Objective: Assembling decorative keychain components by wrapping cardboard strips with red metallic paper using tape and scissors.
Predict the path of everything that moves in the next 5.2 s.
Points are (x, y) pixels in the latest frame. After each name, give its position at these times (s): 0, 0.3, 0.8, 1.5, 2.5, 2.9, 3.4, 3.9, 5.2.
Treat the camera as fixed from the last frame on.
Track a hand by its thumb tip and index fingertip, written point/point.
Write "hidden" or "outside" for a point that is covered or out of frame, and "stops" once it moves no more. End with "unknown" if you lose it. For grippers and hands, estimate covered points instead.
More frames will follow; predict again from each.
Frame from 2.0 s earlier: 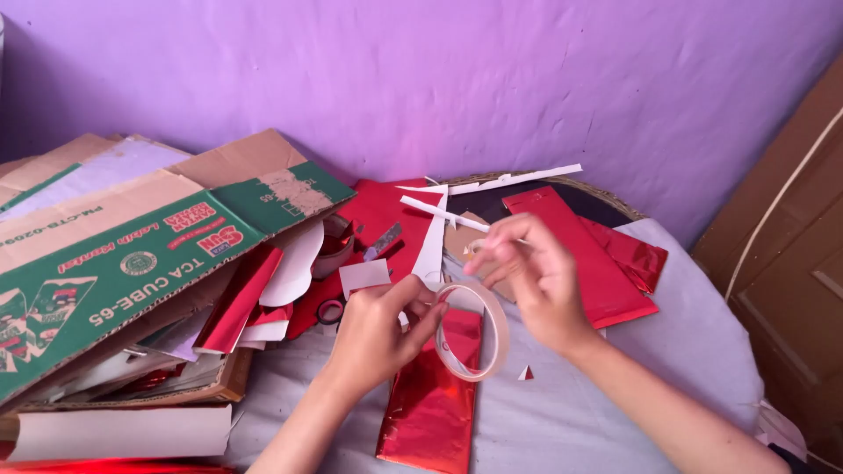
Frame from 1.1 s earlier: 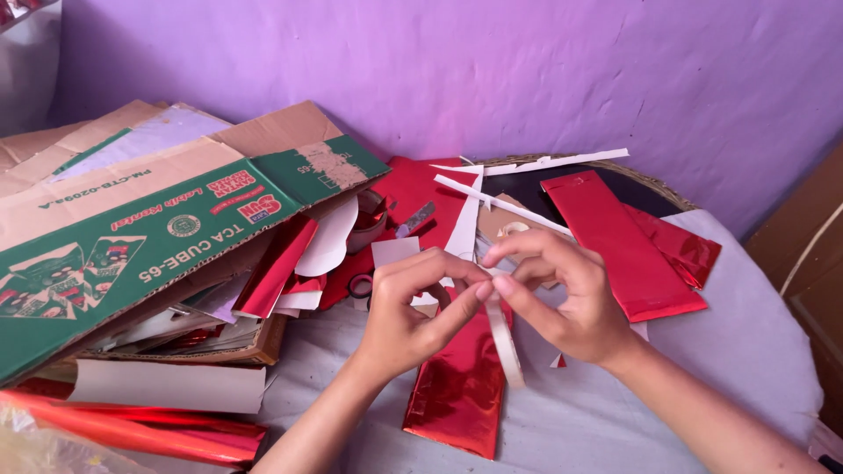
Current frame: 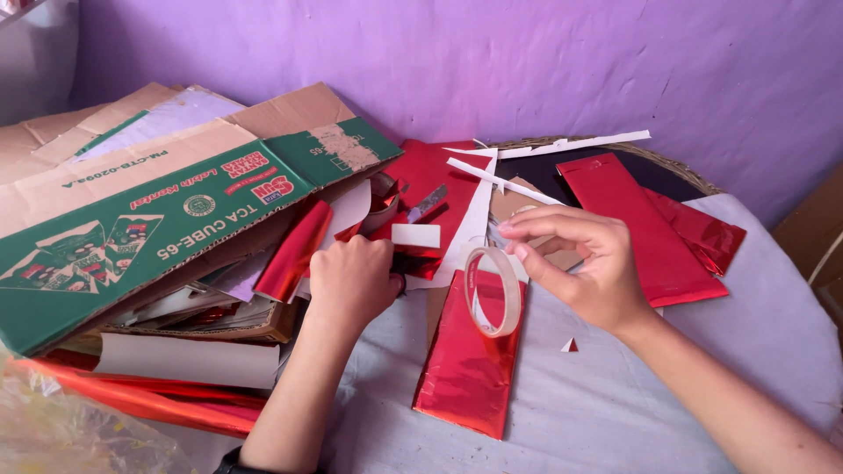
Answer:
clear tape roll: (491, 291) (508, 279) (516, 265) (507, 284) (510, 305) (516, 311) (526, 338) (520, 335) (503, 317)
black-handled scissors: (396, 282) (399, 270) (412, 270) (439, 239) (477, 265) (488, 270) (467, 265) (449, 260) (454, 281)
curled red foil scrap: (294, 250) (310, 266) (303, 277) (336, 262) stops
left hand: (378, 274)/(372, 265) (363, 268)/(367, 263) (401, 292)/(386, 282) (470, 259)/(432, 205) (488, 287)/(472, 260) (498, 296)/(482, 268) (429, 302)/(468, 223) (417, 284)/(447, 238) (437, 284)/(445, 271)
right hand: (513, 251)/(506, 237) (528, 243)/(513, 236) (516, 247)/(520, 214) (509, 251)/(507, 227) (548, 264)/(563, 193) (533, 273)/(552, 186) (521, 292)/(502, 219) (523, 293)/(489, 229) (519, 280)/(512, 216)

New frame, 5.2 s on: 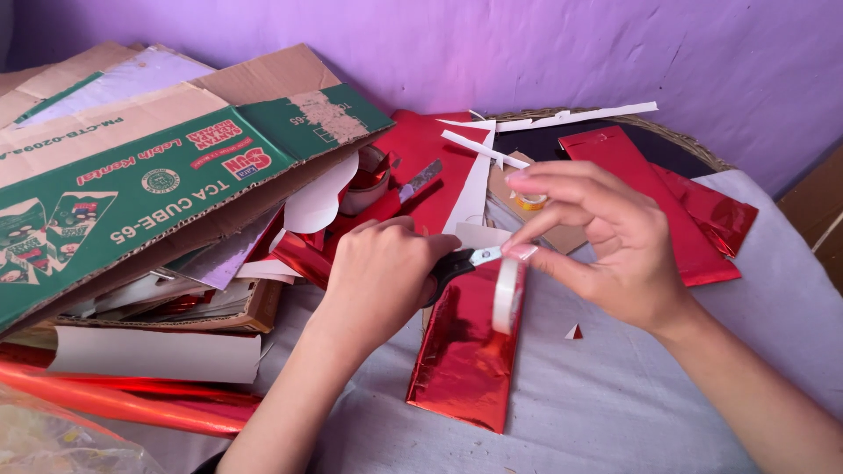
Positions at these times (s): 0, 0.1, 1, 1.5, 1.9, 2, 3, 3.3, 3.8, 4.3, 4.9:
clear tape roll: (507, 300) (492, 296) (401, 169) (448, 176) stops
black-handled scissors: (457, 262) (458, 257) (356, 180) (420, 220) stops
small piece of clear tape: hidden hidden (542, 192) (513, 209) (487, 237) (487, 237) (487, 228) (489, 232) (488, 240) (483, 220) (497, 223)
left hand: (432, 264)/(440, 250) (425, 266)/(443, 240) (323, 213)/(305, 187) (335, 199)/(317, 198) (486, 265)/(489, 233) (483, 259)/(490, 232) (475, 232)/(475, 223) (480, 239)/(477, 229) (481, 243)/(477, 247) (477, 218)/(473, 225) (490, 226)/(485, 230)
right hand: (523, 259)/(518, 188) (520, 253)/(522, 178) (568, 196)/(573, 118) (574, 189)/(530, 138) (497, 238)/(494, 169) (498, 236)/(495, 170) (498, 234)/(499, 166) (495, 240)/(492, 169) (497, 248)/(487, 181) (490, 246)/(522, 147) (509, 223)/(534, 164)

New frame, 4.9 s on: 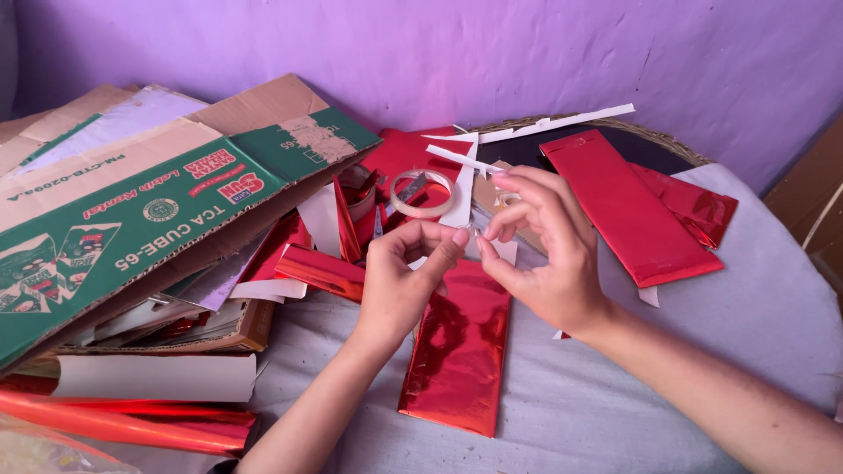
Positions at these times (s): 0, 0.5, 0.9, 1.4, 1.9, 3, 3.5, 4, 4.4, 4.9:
short cardboard strip wrapped in red foil: (458, 345) (458, 345) (458, 345) (458, 345) (445, 337) (453, 328) (457, 327) (457, 330) (451, 331) (448, 331)
small piece of clear tape: (472, 233) (481, 230) (475, 221) (464, 229) (475, 287) (462, 334) (467, 344) (467, 343) (464, 346) (470, 304)
left hand: (467, 236)/(464, 240) (470, 239)/(474, 243) (480, 269)/(471, 208) (453, 237)/(454, 222) (469, 294)/(476, 284) (466, 335)/(476, 330) (474, 345)/(485, 338) (473, 344)/(484, 336) (470, 345)/(481, 338) (464, 302)/(474, 294)
right hand: (483, 232)/(497, 176) (487, 229)/(504, 161) (482, 239)/(492, 168) (480, 243)/(484, 179) (488, 232)/(478, 203) (499, 235)/(486, 205) (495, 240)/(482, 203) (498, 238)/(486, 206) (490, 263)/(476, 214) (489, 270)/(466, 222)

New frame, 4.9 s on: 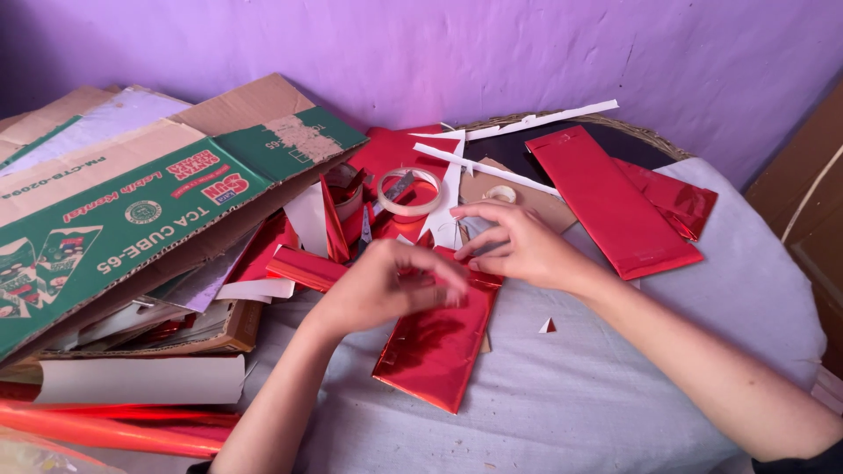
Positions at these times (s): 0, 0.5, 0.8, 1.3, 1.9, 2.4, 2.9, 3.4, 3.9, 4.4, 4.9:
short cardboard strip wrapped in red foil: (439, 328) (438, 330) (439, 330) (438, 334) (436, 333) (434, 332) (431, 333) (428, 333) (436, 331) (434, 289) (439, 188)
small piece of clear tape: (460, 300) (464, 266) (466, 266) (463, 270) hidden hidden hidden hidden hidden hidden hidden
left hand: (453, 299)/(463, 290) (454, 274)/(455, 268) (454, 274)/(454, 268) (453, 282)/(448, 255) (442, 275)/(460, 278) (427, 234)/(425, 220) (434, 237)/(435, 221) (429, 233)/(434, 226) (420, 248)/(425, 241) (441, 262)/(391, 155) (397, 224)/(425, 183)
right hand: (478, 267)/(455, 220) (474, 276)/(456, 221) (476, 278)/(457, 223) (476, 279)/(455, 225) (475, 279)/(453, 221) (477, 257)/(443, 195) (476, 262)/(440, 222) (478, 262)/(444, 236) (472, 282)/(479, 256) (468, 273)/(473, 228) (512, 181)/(502, 139)

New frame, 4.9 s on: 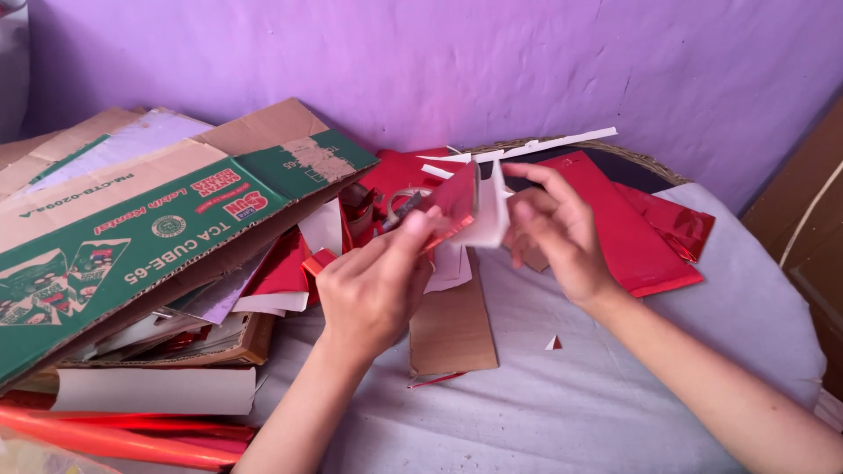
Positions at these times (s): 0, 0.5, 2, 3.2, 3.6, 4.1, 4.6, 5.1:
short cardboard strip wrapped in red foil: (456, 211) (401, 226) (406, 267) (408, 270) (408, 273) (402, 278) (413, 275) (413, 279)
left hand: (413, 243)/(442, 205) (450, 252)/(471, 227) (443, 259)/(450, 262) (442, 274)/(446, 265) (441, 275)/(442, 265) (434, 263)/(427, 238) (441, 282)/(428, 195) (438, 270)/(434, 220)
right hand: (521, 204)/(511, 165) (502, 215)/(488, 206) (462, 265)/(453, 225) (467, 266)/(456, 232) (466, 270)/(454, 237) (460, 275)/(447, 242) (467, 263)/(455, 230) (467, 266)/(455, 235)

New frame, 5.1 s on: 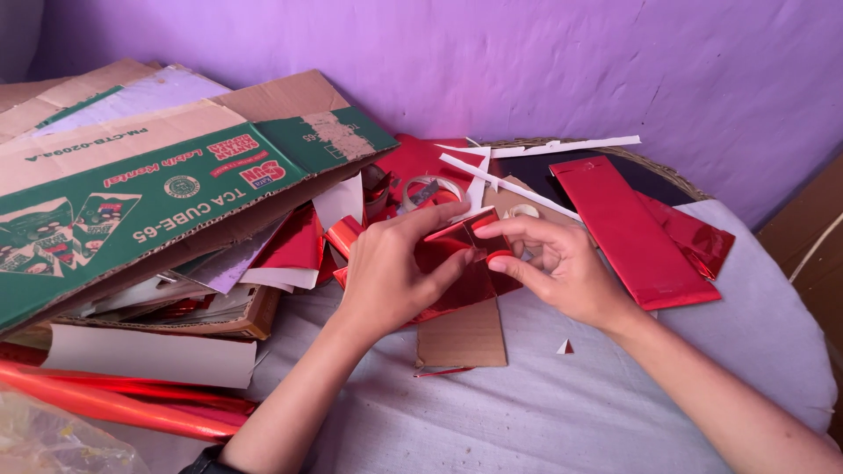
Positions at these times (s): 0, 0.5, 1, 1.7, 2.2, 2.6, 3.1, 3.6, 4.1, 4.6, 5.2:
short cardboard strip wrapped in red foil: (435, 270) (434, 271) (429, 274) (429, 281) (427, 285) (433, 279) (448, 269) (446, 256) (455, 257) (470, 245) (485, 284)
left hand: (463, 264)/(464, 211) (464, 266)/(469, 210) (460, 263)/(463, 208) (463, 266)/(467, 214) (456, 266)/(457, 210) (455, 263)/(451, 205) (459, 245)/(457, 202) (448, 229)/(443, 189) (464, 227)/(473, 212) (472, 231)/(463, 201) (478, 257)/(450, 207)
right hand: (492, 263)/(483, 229) (493, 254)/(492, 252) (493, 253)/(490, 257) (484, 255)/(490, 254) (484, 264)/(490, 265) (514, 260)/(514, 209) (501, 260)/(485, 233) (518, 274)/(535, 235) (494, 244)/(513, 227) (505, 235)/(514, 239) (518, 232)/(523, 227)

